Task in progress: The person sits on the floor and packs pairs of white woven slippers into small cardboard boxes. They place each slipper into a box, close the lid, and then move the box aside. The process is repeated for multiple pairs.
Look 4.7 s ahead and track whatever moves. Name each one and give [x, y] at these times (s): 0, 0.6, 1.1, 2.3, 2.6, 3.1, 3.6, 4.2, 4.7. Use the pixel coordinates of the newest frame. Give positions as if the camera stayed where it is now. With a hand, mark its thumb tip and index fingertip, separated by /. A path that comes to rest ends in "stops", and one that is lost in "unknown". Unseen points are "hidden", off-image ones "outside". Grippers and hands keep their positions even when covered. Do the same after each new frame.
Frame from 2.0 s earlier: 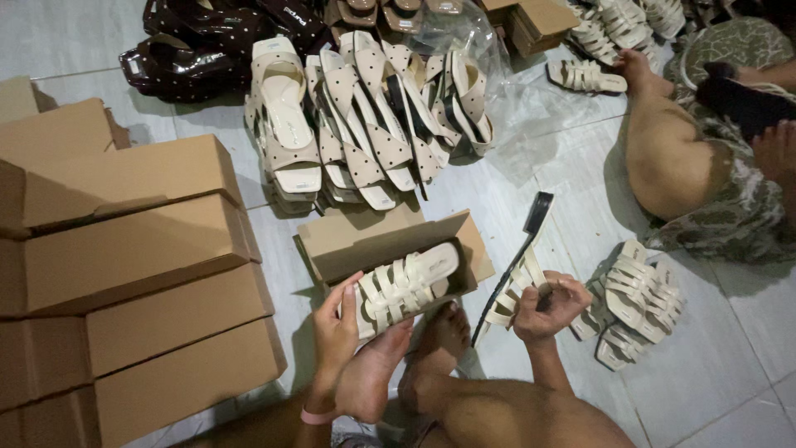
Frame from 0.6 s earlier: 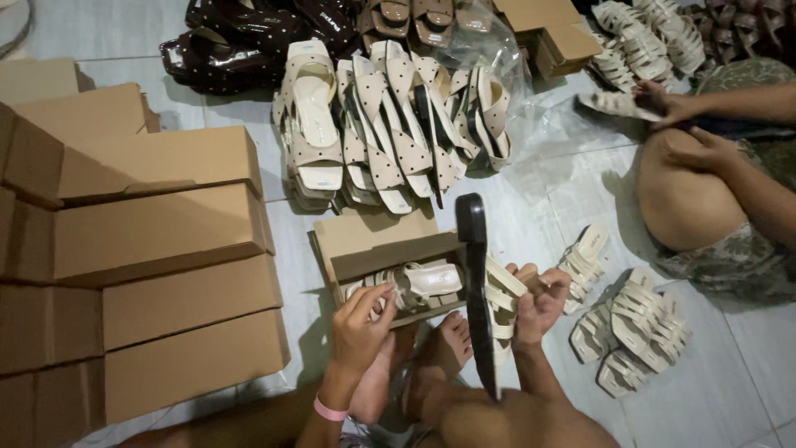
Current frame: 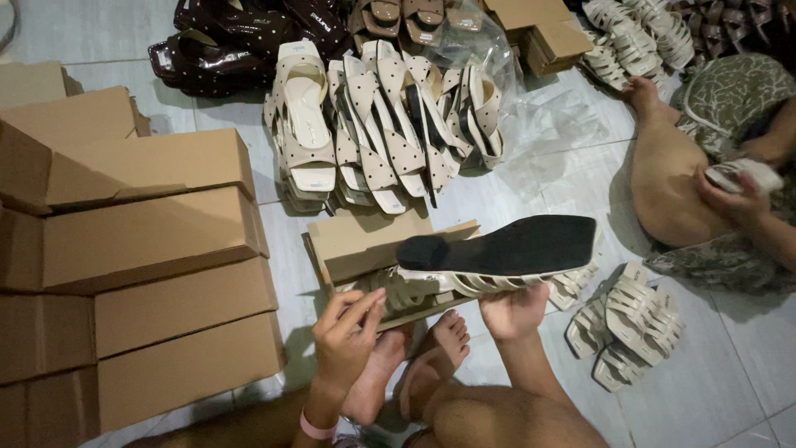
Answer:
white woven slipper: [498, 253] [476, 272] [424, 284] [399, 293] [401, 292] [400, 292] [398, 293] [390, 286] [396, 285]
small cardboard shoe box: [392, 276] [392, 276] [392, 276] [398, 291] [400, 292] [397, 291] [395, 293] [393, 283] [396, 283]
left hand: [380, 302]/[378, 288] [405, 324]/[370, 313] [375, 334]/[363, 295] [331, 324]/[349, 305] [337, 321]/[343, 302] [343, 323]/[342, 306] [345, 318]/[352, 299] [358, 328]/[348, 290] [358, 309]/[346, 277]
right hand: [538, 264]/[519, 251] [521, 275]/[493, 259] [512, 259]/[480, 245] [460, 287]/[454, 262] [466, 302]/[457, 271] [462, 308]/[451, 270] [455, 305]/[448, 267] [443, 305]/[444, 261] [437, 293]/[444, 261]

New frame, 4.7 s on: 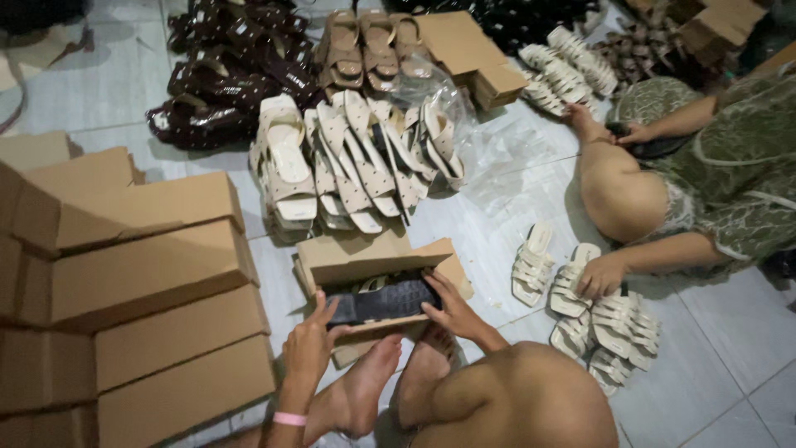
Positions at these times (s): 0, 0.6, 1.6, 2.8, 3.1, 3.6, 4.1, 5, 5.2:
small cardboard shoe box: [379, 296] [377, 306] [378, 301] [373, 310] [342, 329] [162, 346] [141, 339] stops
small cardboard shoe box: hidden hidden [443, 278] [443, 278] [443, 278] [443, 278] [443, 278] [397, 292] [374, 304]
left hand: [348, 327]/[334, 298] [348, 338]/[311, 297] [369, 343]/[371, 334] [371, 356]/[366, 343] [377, 365]/[337, 359] [186, 371]/[181, 374] [232, 355]/[179, 356] [346, 375]/[360, 342] [344, 339]/[304, 292]
right hand: [423, 307]/[426, 277] [349, 276]/[327, 242] [407, 335]/[384, 313] [418, 334]/[392, 291] [389, 356]/[368, 288] [367, 376]/[356, 346] [372, 372]/[361, 354] [422, 344]/[422, 325] [434, 324]/[434, 308]

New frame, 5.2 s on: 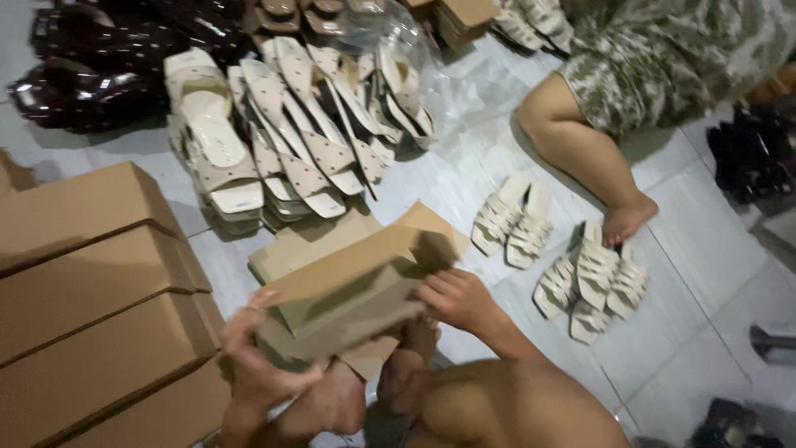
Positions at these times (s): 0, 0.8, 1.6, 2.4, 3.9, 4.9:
left hand: [326, 349]/[271, 306] [314, 307]/[316, 289] [304, 309]/[321, 296] [332, 294]/[312, 285] [294, 315]/[284, 303] [278, 279]/[277, 302]
right hand: [422, 309]/[421, 292] [365, 284]/[368, 274] [393, 287]/[390, 269] [389, 263]/[395, 232] [453, 236]/[458, 229] [494, 238]/[519, 217]

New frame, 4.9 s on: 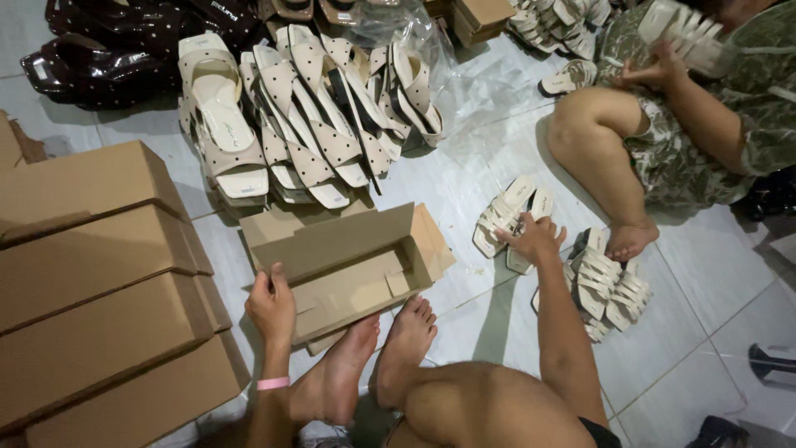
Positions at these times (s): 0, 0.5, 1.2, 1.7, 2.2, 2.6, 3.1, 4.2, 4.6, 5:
white woven slipper: [502, 215] [516, 225] [453, 277] [374, 261] [350, 285] [359, 281] [351, 302] stops
white woven slipper: [530, 230] [500, 272] [461, 236] [474, 256] [471, 253] [456, 259] [485, 256] [379, 273] [360, 275] [365, 274]
left hand: [278, 265]/[275, 289] [278, 290]/[246, 289] [364, 332]/[383, 298] [317, 300]/[337, 282] [316, 307]/[310, 280] [314, 303]/[320, 272] [356, 306]/[347, 268] [340, 331]/[335, 297] [314, 307]/[315, 287] [313, 304]/[315, 282]
right hand: [495, 235]/[521, 215] [505, 250]/[523, 241] [423, 291]/[437, 289] [471, 279]/[502, 267] [504, 265]/[521, 262] [496, 264]/[511, 258] [512, 225]/[508, 215] [462, 241]/[432, 230] [407, 272]/[401, 251] [404, 273]/[401, 250]

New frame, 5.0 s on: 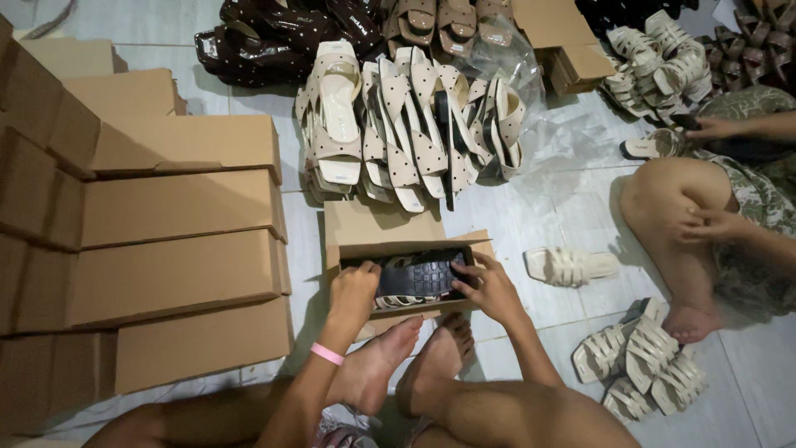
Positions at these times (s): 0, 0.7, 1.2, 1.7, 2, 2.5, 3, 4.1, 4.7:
small cardboard shoe box: [408, 276] [408, 282] [410, 288] [406, 287] [408, 286] [396, 283] [399, 290] [408, 289] [406, 288]
white woven slipper: [420, 276] [406, 281] [409, 284] [409, 285] [411, 284] [402, 284] hidden hidden hidden
left hand: [367, 292]/[373, 273] [346, 305]/[342, 264] [351, 301]/[349, 270] [367, 319]/[348, 270] [368, 306]/[350, 272] [362, 306]/[344, 267] [359, 307]/[331, 268] [380, 316]/[395, 306] [384, 323]/[391, 311]
right hand: [455, 285]/[456, 264] [476, 300]/[476, 260] [465, 302]/[468, 263] [452, 303]/[469, 260] [451, 293]/[469, 259] [386, 249]/[371, 209] [430, 313]/[407, 290] [437, 314]/[416, 291] [436, 313]/[416, 291]

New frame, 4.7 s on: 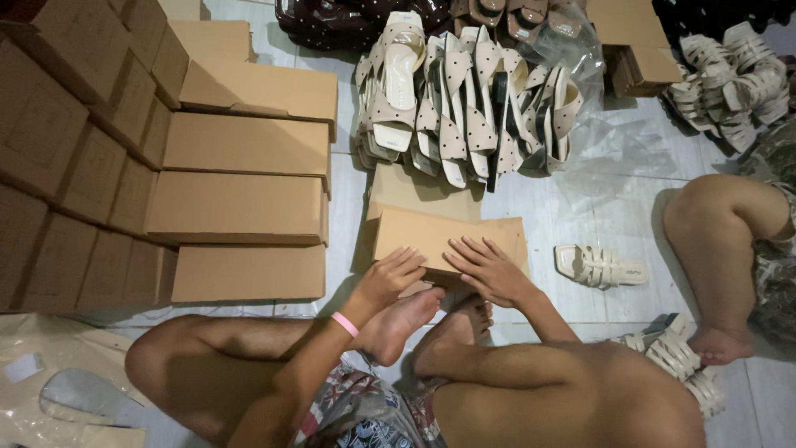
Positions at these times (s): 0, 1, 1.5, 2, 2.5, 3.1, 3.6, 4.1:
small cardboard shoe box: [442, 243] [438, 243] [436, 242] [438, 244] [426, 245] [288, 286] [244, 263] [244, 263]
small cardboard shoe box: [512, 243] [512, 243] [512, 243] [512, 243] [512, 243] [512, 243] [512, 243] [448, 245]
left hand: [412, 279]/[420, 269] [418, 279]/[421, 270] [409, 281]/[421, 265] [416, 281]/[422, 267] [420, 302]/[391, 275] [269, 317]/[240, 306] [249, 304]/[230, 296] [382, 261]/[414, 244]
right hand: [463, 279]/[447, 254] [462, 279]/[446, 255] [461, 287]/[446, 258] [473, 284]/[450, 260] [446, 282]/[452, 214] [417, 307]/[406, 268] [427, 317]/[411, 293] [427, 313]/[422, 289]

